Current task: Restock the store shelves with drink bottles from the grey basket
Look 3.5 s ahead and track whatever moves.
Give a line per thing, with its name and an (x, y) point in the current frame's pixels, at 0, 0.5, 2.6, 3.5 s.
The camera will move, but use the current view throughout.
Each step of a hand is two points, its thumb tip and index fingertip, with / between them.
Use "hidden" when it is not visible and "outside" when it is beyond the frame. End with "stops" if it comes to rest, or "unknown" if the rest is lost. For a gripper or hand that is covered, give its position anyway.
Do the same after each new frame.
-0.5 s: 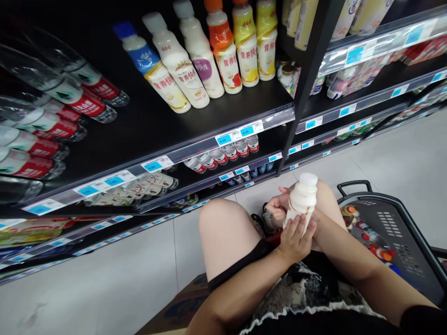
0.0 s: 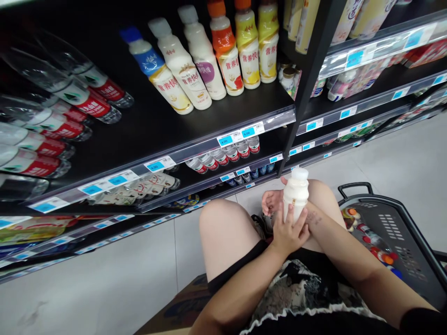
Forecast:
white milk drink bottle with white cap: (295, 197) (281, 194) (212, 169) (188, 81)
left hand: (304, 225)/(306, 210) (296, 216)/(275, 196) (244, 154)/(229, 153) (216, 111)/(182, 99)

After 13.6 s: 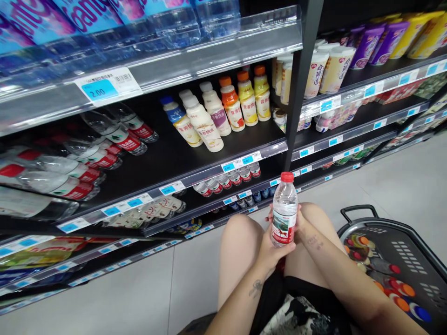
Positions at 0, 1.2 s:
left hand: (298, 246)/(287, 222) (290, 235)/(272, 214)
right hand: (299, 207)/(269, 210) (278, 198)/(266, 204)

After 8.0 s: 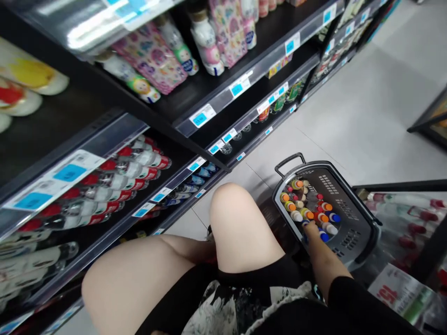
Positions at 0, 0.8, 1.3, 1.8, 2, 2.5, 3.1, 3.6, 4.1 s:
blue-capped milk drink bottle: (305, 225) (269, 208) (153, 290) (178, 292) (191, 274) (185, 290) (175, 284) (173, 284) hidden

